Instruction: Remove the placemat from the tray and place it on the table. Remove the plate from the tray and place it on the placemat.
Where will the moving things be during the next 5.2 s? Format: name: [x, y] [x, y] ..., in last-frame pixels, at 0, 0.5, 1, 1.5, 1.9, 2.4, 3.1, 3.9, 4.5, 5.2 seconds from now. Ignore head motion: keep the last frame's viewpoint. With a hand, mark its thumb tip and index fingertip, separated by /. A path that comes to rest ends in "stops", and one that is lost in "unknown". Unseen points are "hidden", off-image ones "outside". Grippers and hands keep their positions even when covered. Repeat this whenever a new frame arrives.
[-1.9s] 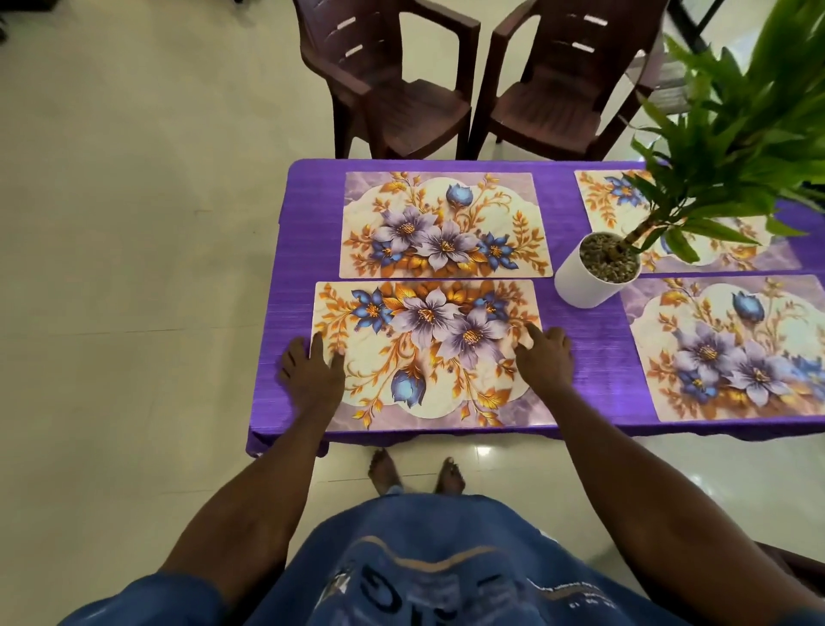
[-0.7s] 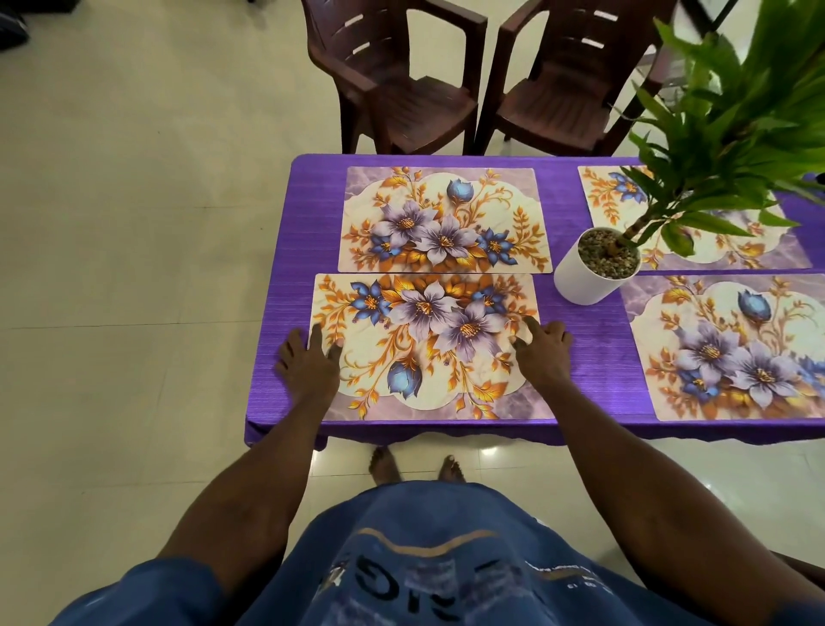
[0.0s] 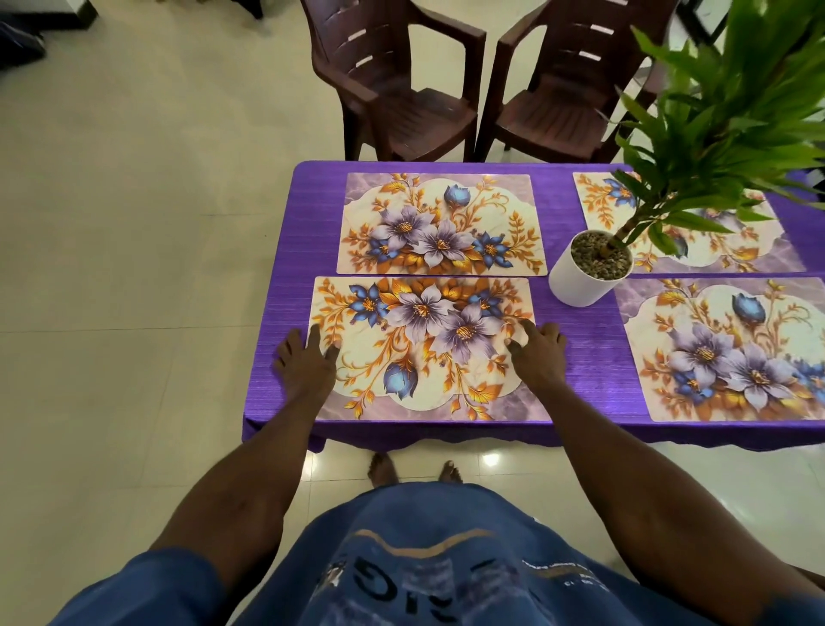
left hand: [333, 345]/[311, 331] [309, 357]/[292, 350] [187, 395]/[187, 399] [99, 411]/[100, 411] [104, 308]/[105, 311] [181, 184]/[181, 189] [292, 99]/[294, 104] [461, 105]/[458, 110] [621, 90]/[619, 94] [792, 99]/[785, 106]
right hand: [512, 341]/[526, 321] [442, 340]/[447, 320] [239, 376]/[239, 370] [150, 377]/[155, 372] [157, 298]/[163, 297] [206, 178]/[213, 182] [299, 118]/[304, 123] [457, 127]/[456, 134] [631, 111]/[629, 115] [823, 121]/[818, 128]

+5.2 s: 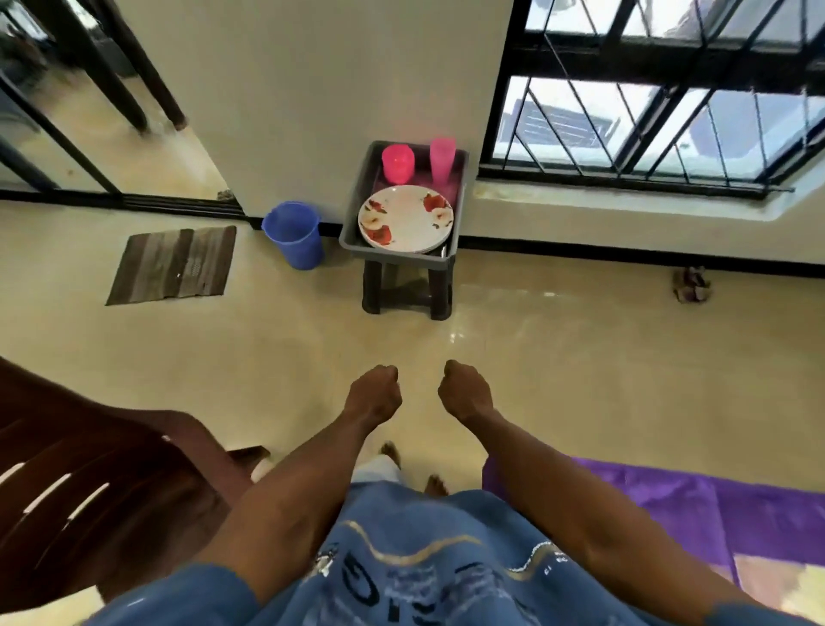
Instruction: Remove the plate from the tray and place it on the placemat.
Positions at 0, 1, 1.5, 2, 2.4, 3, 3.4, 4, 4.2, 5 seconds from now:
white plate with roses: [406, 218] [406, 218] [408, 213] [409, 236] [408, 228] [412, 203] [448, 220] [508, 405] [514, 505] outside
left hand: [391, 382]/[390, 383] [375, 204]/[372, 212] [381, 194]/[376, 194] [384, 220]/[372, 209] [385, 203]/[380, 205] [391, 162]/[389, 166] [432, 171]/[430, 178] [524, 322]/[524, 331] [547, 417]/[545, 425] outside
right hand: [450, 379]/[449, 376] [436, 213]/[437, 217] [434, 225]/[435, 234] [437, 236]/[441, 243] [439, 233]/[440, 237] [447, 208]/[447, 214] [486, 233]/[490, 233] [514, 489]/[527, 485] outside outside

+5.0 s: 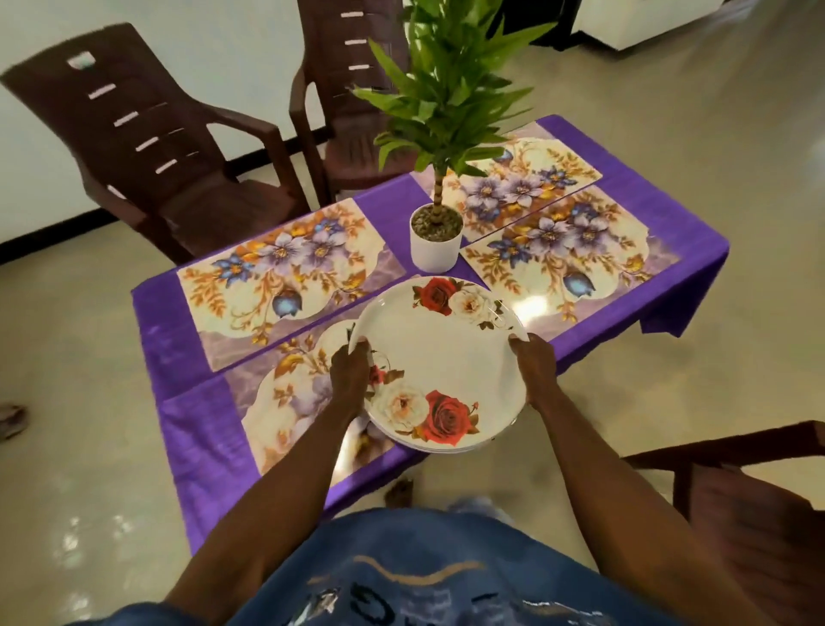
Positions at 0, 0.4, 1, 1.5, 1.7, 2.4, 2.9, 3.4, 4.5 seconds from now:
white plate with roses: [440, 363] [500, 331] [513, 320] [511, 321] [511, 323] [508, 323] [511, 320] [514, 321] [367, 388]
left hand: [360, 339]/[368, 346] [421, 329]/[425, 342] [440, 330]/[447, 353] [443, 328]/[442, 347] [442, 330]/[439, 351] [440, 333]/[440, 350] [443, 339]/[438, 355] [463, 318]/[447, 326] [273, 419]/[280, 425]
right hand: [515, 336]/[514, 337] [548, 291]/[548, 295] [550, 275]/[548, 281] [546, 277]/[545, 284] [548, 278]/[548, 285] [546, 279]/[548, 276] [551, 286]/[562, 282] [555, 281]/[565, 283] [421, 329]/[415, 321]

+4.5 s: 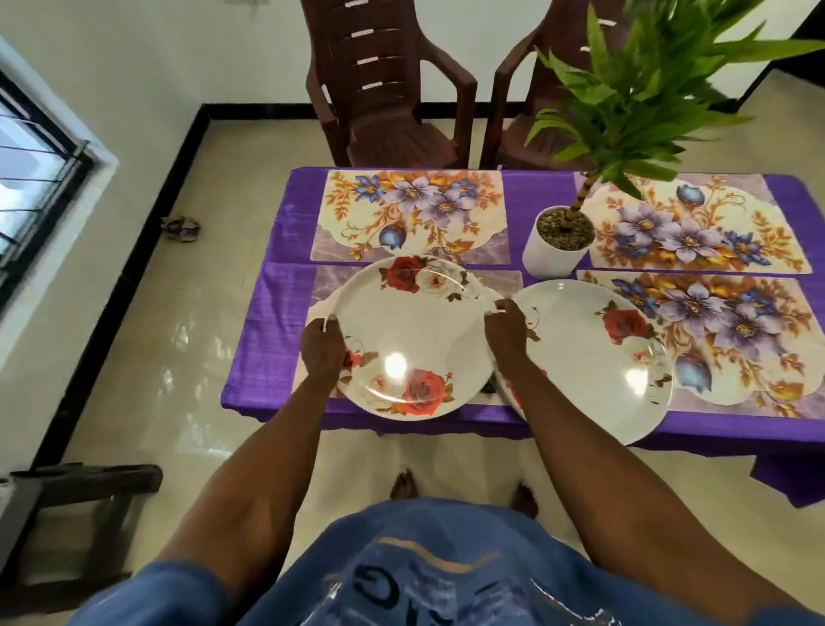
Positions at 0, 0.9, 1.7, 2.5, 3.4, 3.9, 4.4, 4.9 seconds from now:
white plate with roses: [583, 361] [583, 361] [583, 361] [583, 361] [591, 364] [584, 363] [590, 353] [690, 342]
left hand: [328, 315]/[332, 325] [328, 329]/[335, 328] [329, 328]/[324, 324] [336, 330]/[331, 327] [533, 353]/[517, 350] [507, 366]/[493, 367] [510, 356]/[493, 356] [610, 320]/[587, 312]
right hand: [490, 315]/[490, 306] [464, 323]/[478, 305] [471, 321]/[480, 307] [470, 317]/[481, 309] [648, 365]/[657, 343] [676, 364]/[685, 352] [689, 352]/[695, 346] [798, 344]/[793, 339]

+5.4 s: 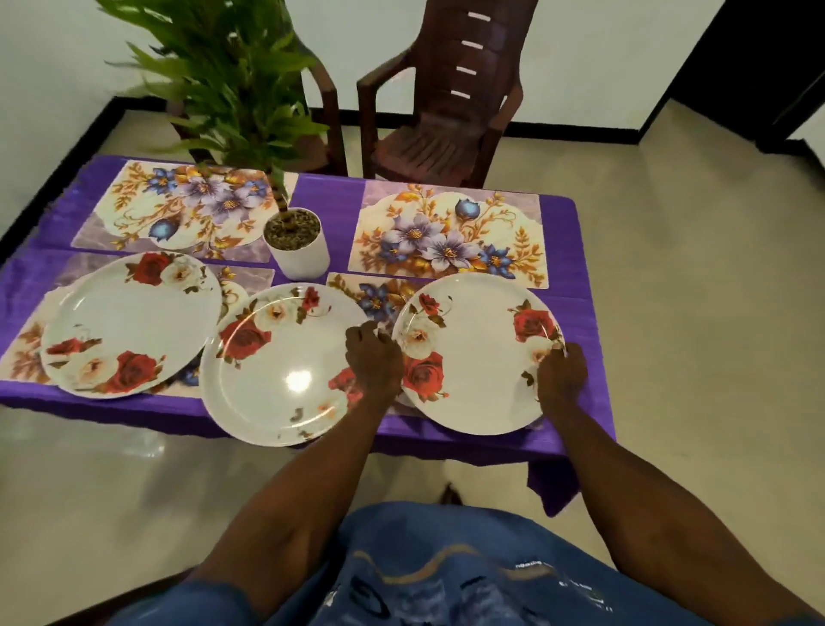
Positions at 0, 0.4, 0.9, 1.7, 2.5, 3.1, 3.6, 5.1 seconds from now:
white plate with roses: [478, 352] [458, 351] [455, 352] [459, 352] [459, 352] [459, 352] [459, 352] [433, 355]
stack of white plates with roses: [289, 364] [289, 364] [289, 364] [289, 364] [311, 358] [286, 362] [278, 357] [283, 353]
left hand: [382, 333]/[374, 328] [390, 365]/[358, 345] [378, 375]/[354, 355] [320, 372]/[289, 372] [213, 370]/[196, 377] [184, 376]/[171, 391] [185, 375]/[191, 382] [193, 372]/[198, 375]
right hand: [564, 350]/[555, 351] [538, 345]/[537, 345] [521, 353]/[536, 345] [444, 357]/[447, 344] [350, 387]/[376, 382] [335, 375]/[349, 369] [393, 388]/[407, 368] [364, 398]/[363, 367]

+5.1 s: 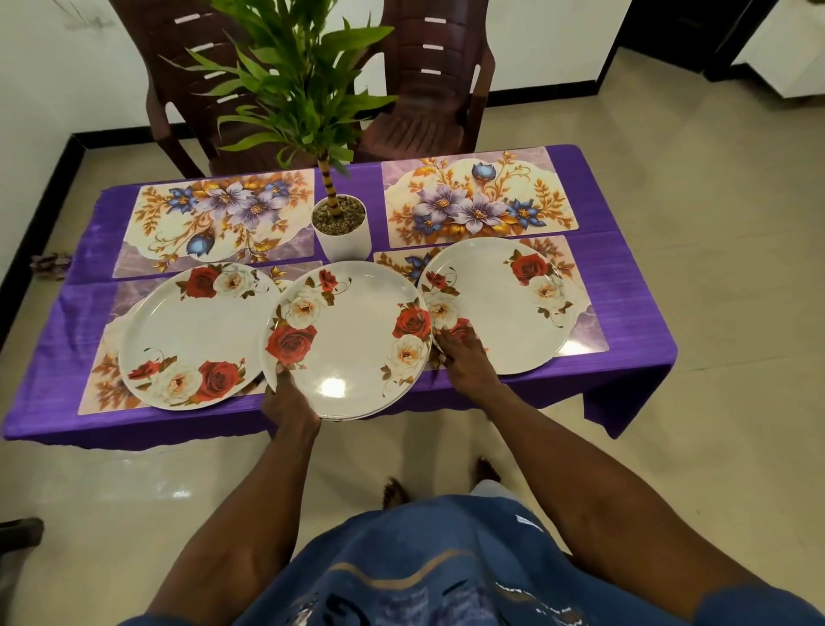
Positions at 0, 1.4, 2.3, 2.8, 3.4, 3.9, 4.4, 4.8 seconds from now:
white plate with roses: [496, 306] [499, 301] hidden hidden hidden hidden hidden [338, 207]
stack of white plates with roses: [347, 339] [355, 352] outside outside outside outside [25, 139] [65, 122]
left hand: [287, 364]/[289, 368] [308, 395]/[305, 401] outside outside outside outside outside/[21, 119] [88, 80]/[98, 102]
right hand: [448, 356]/[438, 329] [450, 301]/[439, 309] [54, 375]/[75, 378] outside outside outside [63, 148]/[72, 156] [69, 153]/[83, 165]

